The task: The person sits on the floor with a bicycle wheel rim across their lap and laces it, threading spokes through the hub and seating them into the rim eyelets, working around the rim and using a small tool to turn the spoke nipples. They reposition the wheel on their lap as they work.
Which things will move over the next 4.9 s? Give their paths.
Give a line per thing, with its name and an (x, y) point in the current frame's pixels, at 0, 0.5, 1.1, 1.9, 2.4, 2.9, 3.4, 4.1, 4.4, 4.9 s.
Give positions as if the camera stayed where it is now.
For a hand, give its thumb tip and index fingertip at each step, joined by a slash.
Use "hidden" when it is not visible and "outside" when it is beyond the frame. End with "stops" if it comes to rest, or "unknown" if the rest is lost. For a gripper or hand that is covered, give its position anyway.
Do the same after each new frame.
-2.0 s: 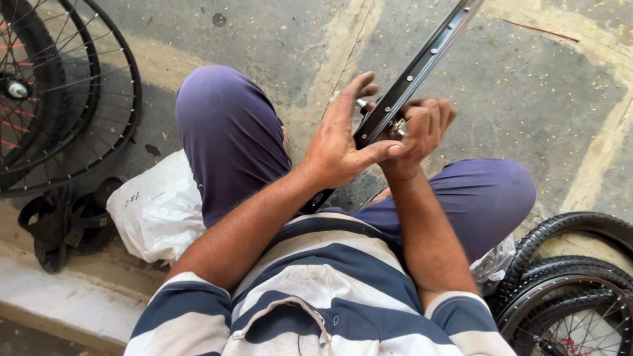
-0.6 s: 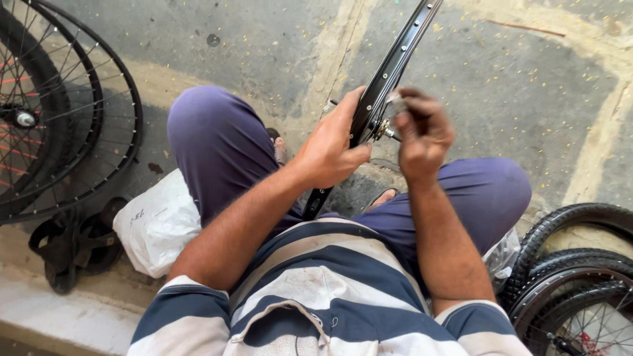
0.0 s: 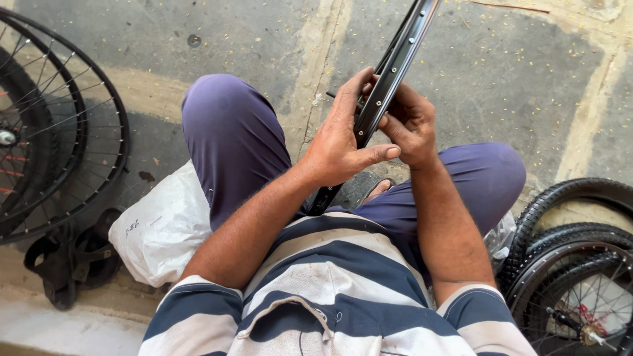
black spoked bicycle wheel: (376, 102) (387, 105) (392, 108) (395, 110) (393, 108) (388, 109) (373, 108) (361, 104) (361, 108) (366, 105)
small metal spoke wrench: hidden hidden hidden (411, 118) (406, 117) (401, 117) (390, 113) hidden hidden hidden
left hand: (397, 156)/(365, 69) (386, 134)/(371, 77) (388, 92)/(408, 101) (375, 122)/(399, 111) (379, 107)/(399, 107) (355, 87)/(388, 99) (349, 163)/(349, 125) (357, 148)/(346, 75) (377, 151)/(340, 78) (385, 159)/(345, 81)
right hand: (377, 114)/(380, 75) (376, 97)/(398, 100) (391, 123)/(395, 87) (389, 129)/(399, 108) (389, 132)/(386, 89) (367, 115)/(384, 101) (377, 121)/(383, 99) (367, 115)/(368, 99) (366, 123)/(362, 92) (375, 112)/(375, 97)

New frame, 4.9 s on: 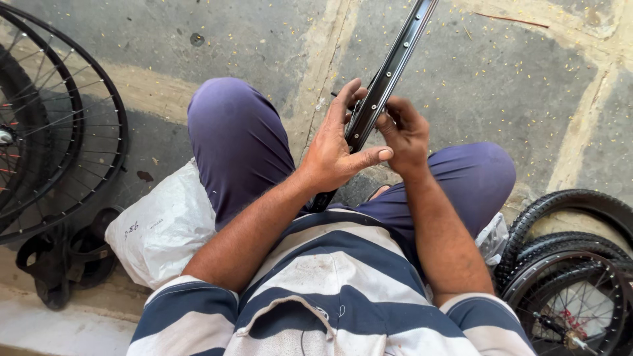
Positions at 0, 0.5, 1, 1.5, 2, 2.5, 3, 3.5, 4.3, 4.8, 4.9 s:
black spoked bicycle wheel: (372, 107) (375, 106) (378, 101) (378, 104) (385, 109) (383, 106) (389, 108) (380, 105) (390, 104) (388, 105) (385, 108)
small metal spoke wrench: hidden (392, 117) (394, 119) (396, 120) (398, 124) (401, 123) (405, 123) (413, 97) hidden hidden hidden
left hand: (388, 159)/(352, 81) (390, 157)/(354, 81) (390, 156)/(353, 80) (393, 158)/(353, 82) (394, 161)/(356, 86) (395, 161)/(357, 84) (400, 165)/(362, 86) (386, 140)/(373, 101) (379, 171)/(375, 135) (378, 168)/(369, 132) (374, 180)/(364, 136)
right hand: (380, 114)/(380, 100) (371, 106)/(389, 100) (387, 106)/(375, 91) (375, 115)/(382, 105) (367, 106)/(402, 105) (388, 115)/(378, 95) (380, 122)/(387, 110) (429, 101)/(427, 91) (416, 84)/(395, 69) (388, 95)/(397, 75) (388, 101)/(393, 72)

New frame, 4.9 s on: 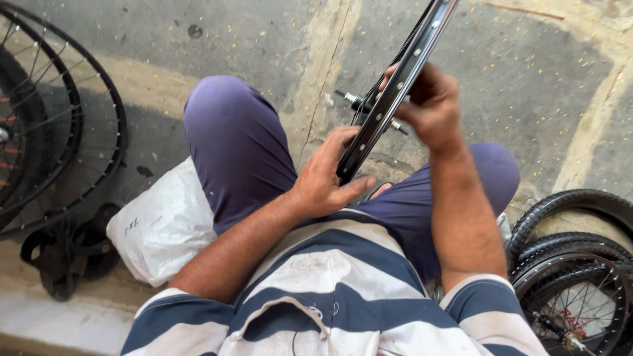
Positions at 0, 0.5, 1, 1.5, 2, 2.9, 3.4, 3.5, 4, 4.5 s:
black spoked bicycle wheel: (381, 109) (381, 105) (387, 103) (389, 108) (390, 107) (376, 102) (371, 104) (371, 105) (371, 105) (369, 112)
small metal spoke wrench: hidden (441, 47) (417, 69) (392, 91) hidden hidden hidden hidden hidden (410, 76)
left hand: (369, 181)/(360, 137) (369, 160)/(374, 105) (385, 140)/(391, 60) (366, 98)/(385, 87) (383, 85)/(402, 99) (396, 127)/(389, 53) (382, 127)/(366, 49) (382, 130)/(363, 51) (384, 132)/(366, 54) (374, 124)/(376, 69)
right hand: (384, 102)/(390, 73) (456, 46)/(453, 40) (392, 104)/(399, 85) (394, 102)/(408, 91) (383, 119)/(395, 78) (382, 113)/(388, 96) (396, 73)/(384, 68) (398, 80)/(385, 60) (381, 93)/(379, 71) (424, 71)/(427, 65)

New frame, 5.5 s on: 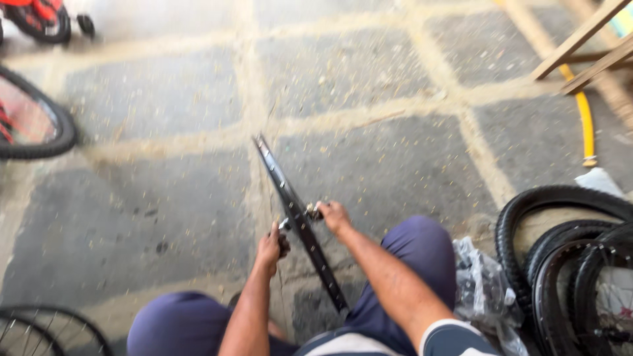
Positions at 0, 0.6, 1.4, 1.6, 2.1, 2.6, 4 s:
black spoked bicycle wheel: (299, 222) (312, 201) (307, 210) (306, 211) (303, 221) (305, 216) (347, 193)
left hand: (279, 208)/(288, 228) (278, 211)/(280, 208) (278, 199)/(283, 217) (277, 200)/(282, 217) (281, 208)/(289, 218) (324, 215)/(298, 176) (343, 268)/(310, 229)
right hand: (311, 194)/(315, 204) (325, 182)/(322, 189) (317, 187)/(315, 196) (315, 190)/(315, 199) (313, 202)/(319, 207) (317, 195)/(314, 211) (339, 199)/(333, 195)

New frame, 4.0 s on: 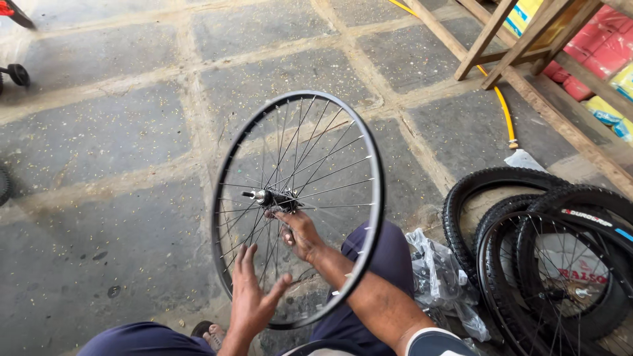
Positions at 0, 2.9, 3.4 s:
black spoked bicycle wheel: (287, 203) (35, 250) (405, 164)
left hand: (288, 276)/(253, 243) (35, 265)/outside (237, 217)/(233, 209)
right hand: (279, 209)/(274, 207) (64, 317)/(75, 233) (379, 197)/(441, 170)

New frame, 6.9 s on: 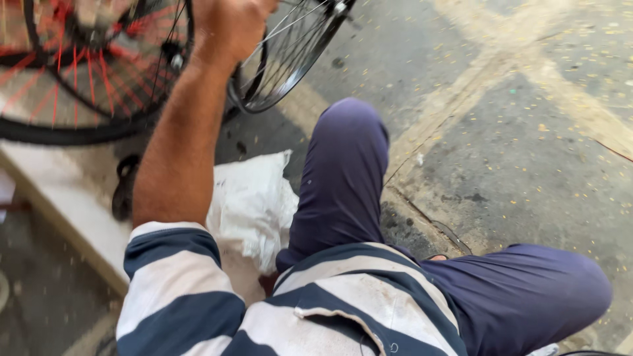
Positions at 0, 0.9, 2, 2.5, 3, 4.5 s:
black spoked bicycle wheel: (292, 40) (526, 198) (535, 191) (536, 209) (528, 202) (483, 183)
small metal spoke wrench: hidden hidden hidden (537, 209) hidden (511, 160)
left hand: outside (474, 175)/(476, 175) (483, 223)/(510, 181) (457, 247)/(491, 220) (488, 227)/(520, 183) (463, 135)/(454, 130)
right hand: (593, 296)/(593, 296) (630, 207)/(629, 205) (613, 188)/(582, 192) (612, 184)/(541, 181) (618, 189)/(552, 187) (528, 157)/(521, 160)

